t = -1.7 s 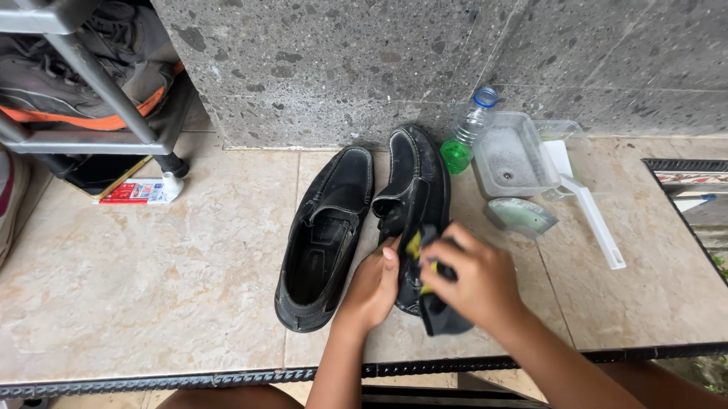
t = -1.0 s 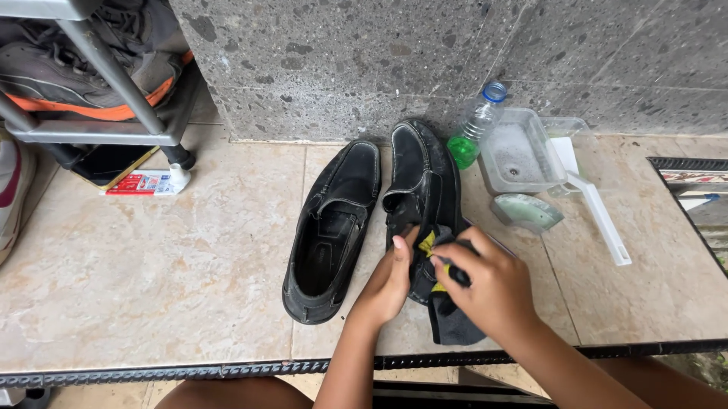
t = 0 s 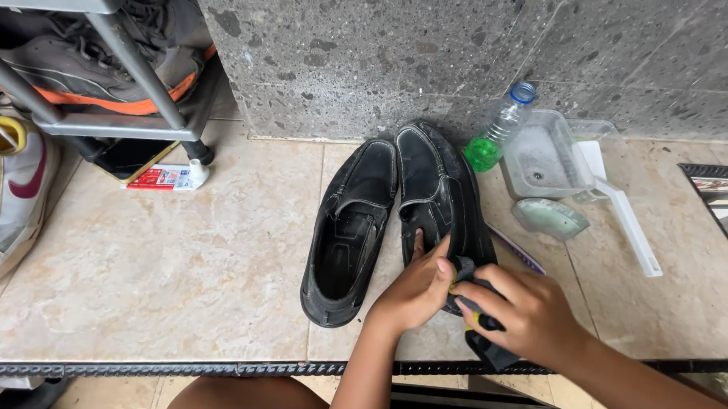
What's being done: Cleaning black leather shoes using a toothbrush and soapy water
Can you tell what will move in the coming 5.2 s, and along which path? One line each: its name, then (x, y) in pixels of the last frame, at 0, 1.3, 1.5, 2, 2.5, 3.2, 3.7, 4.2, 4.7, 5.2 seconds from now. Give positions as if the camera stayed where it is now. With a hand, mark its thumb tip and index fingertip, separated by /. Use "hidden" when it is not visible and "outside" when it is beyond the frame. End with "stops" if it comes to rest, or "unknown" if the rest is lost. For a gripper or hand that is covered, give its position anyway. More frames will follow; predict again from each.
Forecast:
black leather loafer: (440, 207) (440, 209) (444, 208) (438, 206) (435, 206) (466, 253) (468, 250) (469, 251) stops
black leather loafer: (349, 231) (349, 231) (349, 231) (349, 231) (349, 231) (349, 231) (352, 220) (403, 236) (408, 254) (418, 258)
dark gray and yellow cloth: (481, 318) (509, 275) (495, 246) (497, 301) (489, 279) (531, 254) stops
left hand: (445, 265)/(464, 224) (458, 269)/(471, 224) (449, 269)/(463, 223) (437, 264)/(464, 221) (426, 261)/(455, 222) (448, 294)/(441, 297) (395, 263)/(368, 235) (380, 244)/(387, 246) (399, 274)/(395, 266) (404, 292)/(408, 284)
right hand: (463, 293)/(462, 286) (485, 221)/(481, 211) (473, 195)/(471, 189) (458, 265)/(460, 261) (471, 242)/(461, 224) (521, 249)/(513, 205) (498, 260)/(470, 244) (498, 265)/(471, 252) (495, 265)/(464, 255) (504, 279)/(470, 263)

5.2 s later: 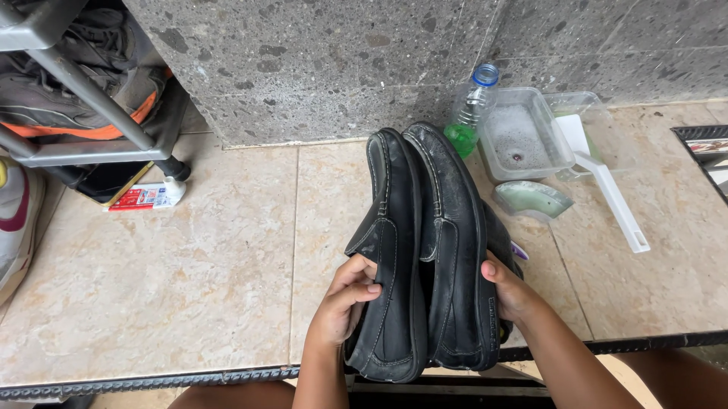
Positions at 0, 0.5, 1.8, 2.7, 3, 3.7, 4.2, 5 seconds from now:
black leather loafer: (455, 244) (455, 243) (447, 244) (447, 245) (447, 246) (452, 242) (462, 245) (438, 284)
black leather loafer: (389, 256) (388, 255) (325, 239) (325, 238) (325, 237) (320, 242) stops
left hand: (377, 290)/(382, 282) (376, 284)/(376, 277) (273, 241)/(288, 261) (304, 245)/(300, 247) (311, 245)/(296, 243) (462, 296)/(451, 230) (415, 270)/(417, 265) (407, 252)/(400, 227)
right hand: (485, 267)/(456, 252) (484, 263)/(452, 249) (475, 247)/(456, 239) (475, 254)/(444, 239) (476, 254)/(443, 241) (480, 259)/(444, 241) (503, 258)/(468, 257) (560, 229)/(532, 228)

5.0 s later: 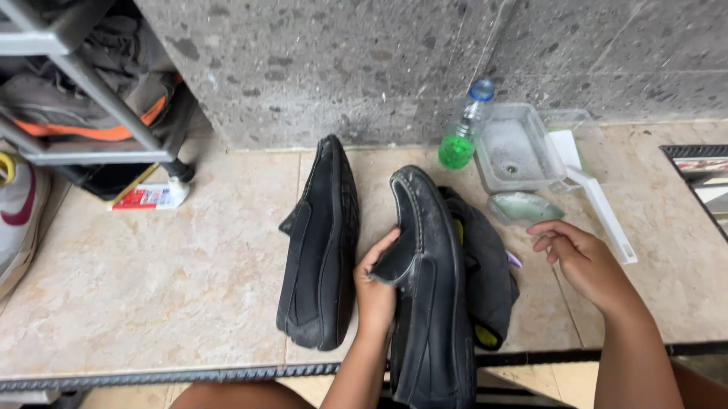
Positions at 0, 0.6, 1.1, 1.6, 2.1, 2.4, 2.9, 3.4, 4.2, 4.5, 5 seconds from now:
purple and white toothbrush: (513, 259) (512, 239) (545, 226) (641, 182) (529, 56) (474, 108) (474, 107) (474, 104) (474, 108) stops
left hand: (403, 256)/(397, 231) (405, 262)/(401, 237) (408, 261)/(406, 238) stops
right hand: (551, 237)/(525, 236) (508, 241)/(511, 231) (578, 234)/(573, 227) (657, 177)/(691, 187) (546, 31)/(551, 28) (486, 83)/(481, 80) (482, 69)/(481, 77) (483, 74)/(480, 78) (486, 80)/(478, 79) stops

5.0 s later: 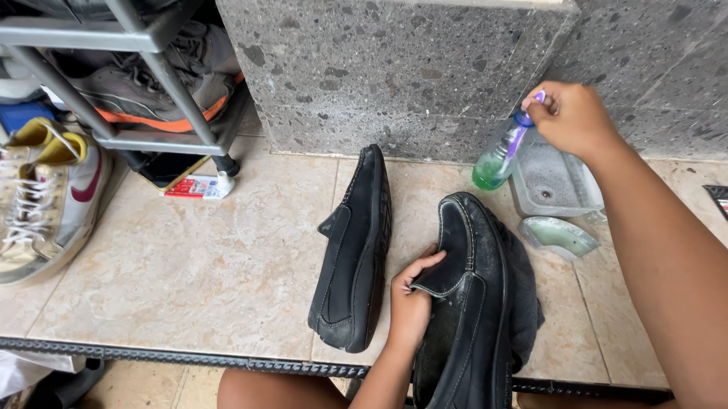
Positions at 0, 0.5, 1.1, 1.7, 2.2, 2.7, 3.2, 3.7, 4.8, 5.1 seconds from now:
black leather loafer: (469, 302) (465, 295) (467, 286) (469, 290) (477, 280) (473, 281) (471, 281) (462, 280) (468, 271) (469, 275)
purple and white toothbrush: (518, 136) (514, 136) (512, 139) (518, 139) (521, 132) (539, 112) (618, 67) (552, 207) (541, 229) (539, 228)
left hand: (438, 279)/(443, 252) (437, 280)/(444, 252) (437, 278)/(444, 251) (437, 263)/(445, 239) (447, 240)/(450, 219) (444, 241)/(448, 224) (442, 243)/(447, 237) (432, 244)/(439, 240) (440, 239)/(441, 246) (443, 238)/(440, 246)
right hand: (534, 105)/(524, 105) (525, 101)/(527, 106) (528, 104)/(527, 108) (538, 103)/(537, 105) (541, 102)/(536, 103) (570, 78)/(554, 85) outside/(676, 26) (637, 198)/(605, 197) (569, 221)/(577, 231) (562, 218)/(569, 233)

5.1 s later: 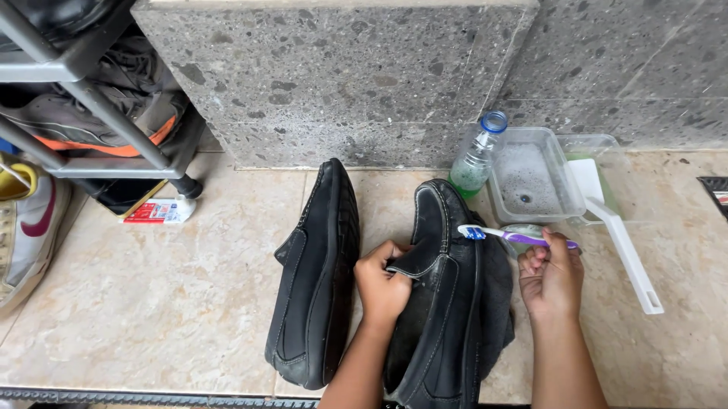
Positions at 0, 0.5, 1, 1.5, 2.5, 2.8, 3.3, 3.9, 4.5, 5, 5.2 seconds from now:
purple and white toothbrush: (518, 237) (528, 226) (532, 238) (534, 254) (533, 252) (534, 238) (523, 249) (531, 244) (532, 235) (536, 252) (535, 255)
left hand: (411, 256)/(408, 265) (409, 259)/(403, 270) (406, 263)/(402, 272) (404, 266)/(402, 271) stops
right hand: (542, 226)/(550, 243) (572, 231)/(582, 237) (583, 239)/(584, 243) (586, 245)/(593, 242) (581, 244)/(580, 251) (586, 244)/(587, 249) (574, 241)/(572, 246) (583, 242)/(583, 243) stops

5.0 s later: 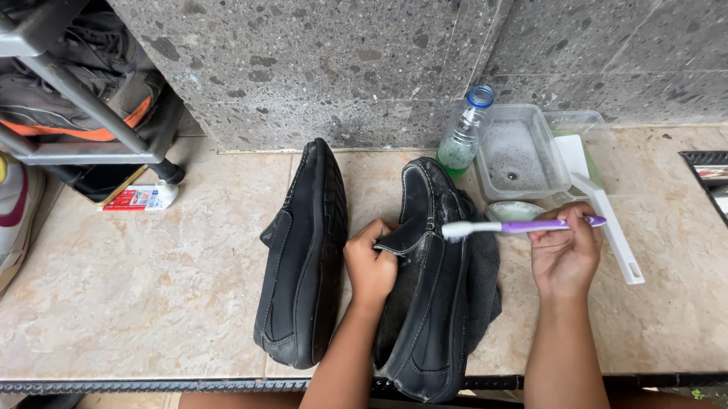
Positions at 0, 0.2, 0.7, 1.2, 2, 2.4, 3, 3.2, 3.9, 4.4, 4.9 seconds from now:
black leather loafer: (427, 281) (425, 281) (426, 280) (425, 281) (427, 296) stops
purple and white toothbrush: (523, 226) (522, 229) (524, 217) (518, 215) (533, 218) (527, 206) (535, 218) (533, 225) (528, 220) (527, 225) (522, 238)
left hand: (392, 245)/(394, 246) (391, 246)/(392, 248) (391, 246)/(392, 248) (390, 247)/(390, 249) (399, 263)/(400, 269) (398, 264)/(396, 269) (399, 264)/(396, 269) (399, 264)/(397, 268) (404, 253)/(398, 262) (400, 248)/(399, 252) (399, 248)/(398, 254)

